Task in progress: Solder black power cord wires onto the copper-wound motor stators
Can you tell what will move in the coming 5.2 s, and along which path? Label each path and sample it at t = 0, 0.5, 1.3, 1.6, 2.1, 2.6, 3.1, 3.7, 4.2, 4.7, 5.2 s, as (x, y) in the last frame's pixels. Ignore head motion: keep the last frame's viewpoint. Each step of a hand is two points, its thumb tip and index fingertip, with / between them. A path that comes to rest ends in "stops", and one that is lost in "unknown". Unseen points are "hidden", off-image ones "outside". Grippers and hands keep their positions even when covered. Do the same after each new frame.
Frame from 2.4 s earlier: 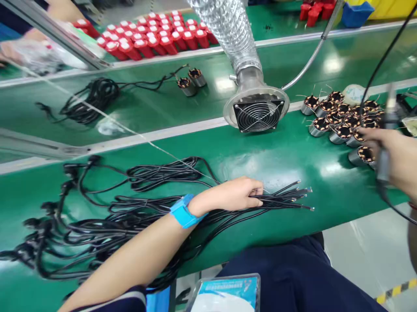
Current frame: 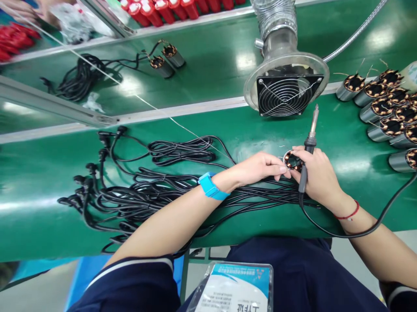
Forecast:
soldering iron: (308, 156) (369, 166) (328, 169) (331, 167) (334, 168) (328, 163) (319, 183) (312, 182) (311, 182) (309, 175) (301, 154)
copper-wound motor stator: (294, 161) (303, 159) (303, 159) (303, 159) (303, 159) (298, 155) (287, 154) stops
bundled black power cord: (183, 148) (182, 153) (180, 153) (179, 152) (177, 151) (176, 149) (176, 148) (174, 147) stops
left hand: (241, 167)/(240, 177) (240, 169)/(233, 170) (245, 156)/(234, 161) (244, 152)/(233, 153) (245, 162)/(239, 163) (235, 156)/(233, 160) (230, 147)/(231, 152) (229, 147)/(230, 152) (229, 145)/(230, 150) (230, 146)/(231, 151) (233, 144)/(232, 150)
right hand: (243, 166)/(243, 154) (281, 155)/(293, 139) (247, 166)/(261, 143) (247, 169)/(264, 145) (249, 170)/(266, 148) (260, 158)/(267, 135) (266, 178)/(267, 168) (264, 181)/(265, 169) (262, 179)/(265, 168) (261, 176)/(267, 155) (245, 161)/(249, 136)

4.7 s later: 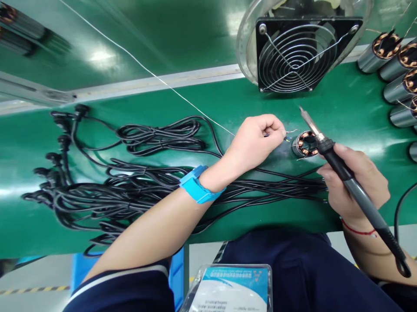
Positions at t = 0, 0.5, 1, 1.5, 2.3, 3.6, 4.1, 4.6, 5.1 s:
soldering iron: (345, 176) (333, 147) (336, 145) (341, 152) (344, 204) (326, 165) (322, 163) (334, 167) (325, 166)
copper-wound motor stator: (306, 145) (311, 145) (313, 147) (315, 149) (307, 150) (306, 150) (306, 149) (312, 149) (308, 151)
left hand: (235, 132)/(236, 139) (238, 130)/(238, 138) (235, 134)/(234, 137) (234, 138)/(237, 145) (235, 146)/(238, 148) (236, 142)/(238, 146) (238, 148)/(240, 151) (247, 150)/(250, 156) (231, 149)/(238, 154)
right hand: (273, 171)/(288, 147) (254, 152)/(262, 121) (251, 145)/(258, 119) (257, 145)/(270, 114) (276, 191)/(279, 185) (256, 158)/(259, 131) (254, 152)/(256, 131) (253, 152)/(265, 125) (252, 157)/(253, 132)

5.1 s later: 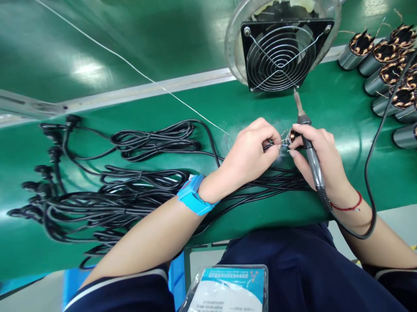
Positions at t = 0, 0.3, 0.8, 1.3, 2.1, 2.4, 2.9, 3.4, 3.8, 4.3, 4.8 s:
soldering iron: (310, 149) (315, 146) (333, 192) (331, 191) (328, 152) (311, 138) (311, 137) (338, 146) outside outside (327, 124)
copper-wound motor stator: (295, 138) (298, 138) (293, 138) (293, 138) (297, 136) (298, 136) (299, 141) (278, 125) (239, 98) stops
copper-wound motor stator: (405, 136) (405, 136) (405, 136) (405, 136) (405, 136) (405, 136) (405, 136) (405, 136) (405, 136) outside (299, 122)
bundled black power cord: (156, 139) (157, 139) (158, 139) (159, 140) (153, 138) (153, 138) (161, 136) (149, 134) (157, 135) stops
left hand: (224, 144)/(231, 148) (225, 145)/(231, 148) (226, 145)/(231, 149) (228, 143)/(231, 147) (228, 143)/(233, 139) (230, 138)/(227, 142) (240, 137)/(230, 150) (206, 108)/(208, 116) (125, 59)/(143, 74) (237, 148)/(231, 161) (222, 136)/(219, 129)
right hand: (245, 149)/(243, 125) (248, 146)/(250, 117) (269, 189)/(271, 176) (269, 188)/(272, 173) (260, 154)/(256, 129) (247, 144)/(241, 121) (245, 143)/(241, 125) (263, 144)/(257, 129) (374, 171)/(363, 151) (316, 144)/(327, 130) (239, 144)/(249, 123)

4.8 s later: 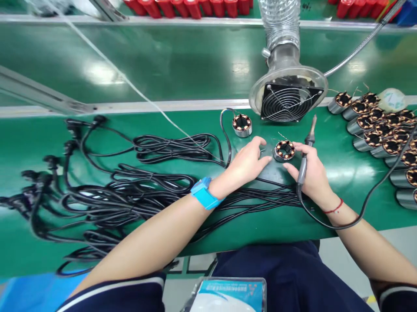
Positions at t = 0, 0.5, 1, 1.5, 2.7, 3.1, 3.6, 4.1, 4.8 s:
soldering iron: (306, 156) (299, 160) (298, 162) (297, 167) (303, 166) (359, 176) (357, 180) (323, 178) (324, 166)
copper-wound motor stator: (284, 152) (284, 162) (284, 167) (282, 169) (289, 167) stops
bundled black power cord: (173, 156) (173, 156) (173, 156) (173, 156) (173, 162) (173, 165) (178, 167) (181, 163) (177, 157)
left hand: (224, 156)/(222, 149) (234, 154)/(231, 161) (233, 157)/(233, 163) (233, 154)/(226, 164) (233, 187)/(231, 184) (235, 166)/(233, 169) (235, 170)/(229, 168) (240, 153)/(233, 153) (250, 173)/(241, 176)
right hand: (238, 164)/(247, 147) (233, 169)/(243, 149) (238, 176)/(242, 155) (242, 179)/(244, 158) (250, 170)/(250, 149) (292, 155)/(302, 143) (281, 162)/(299, 146) (247, 169)/(261, 147) (249, 173)/(270, 162)

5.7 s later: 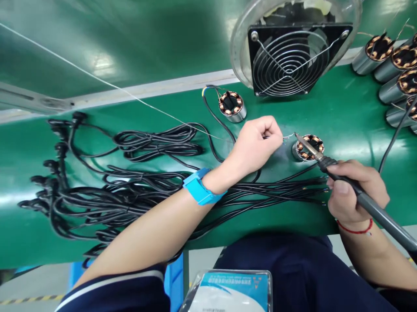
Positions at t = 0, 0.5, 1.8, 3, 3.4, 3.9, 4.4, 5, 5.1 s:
soldering iron: (349, 186) (339, 183) (339, 172) (345, 163) (351, 165) (358, 209) (350, 207) stops
copper-wound motor stator: (309, 148) (309, 148) (309, 148) (317, 154) (312, 155) stops
left hand: (230, 137)/(230, 142) (230, 137)/(229, 142) (231, 135)/(233, 138) (241, 137)/(239, 140) (232, 143)/(233, 151) (234, 151)/(234, 158) stops
right hand: (284, 179)/(281, 166) (281, 178)/(279, 164) (274, 173)/(292, 147) (251, 142)/(270, 113) (268, 146)/(280, 115) (289, 195)/(295, 188) (284, 195)/(289, 189) stops

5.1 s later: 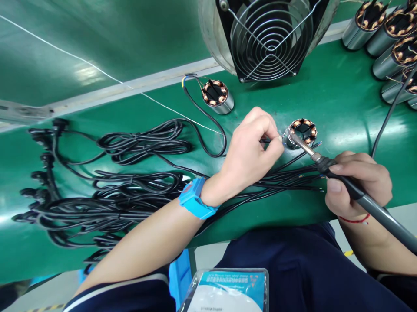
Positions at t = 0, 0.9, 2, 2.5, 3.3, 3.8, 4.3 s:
soldering iron: (349, 182) (338, 154) (334, 145) (364, 160) (349, 187) (345, 173) (331, 146)
left hand: (226, 137)/(225, 145) (225, 132)/(225, 140) (224, 130)/(227, 137) (226, 131)/(229, 138) (230, 129)/(228, 137) stops
right hand: (277, 179)/(280, 173) (254, 141)/(255, 109) (248, 141)/(245, 109) (275, 143)/(281, 113) (276, 178)/(280, 164) (269, 168)/(284, 145) (253, 143)/(252, 109)

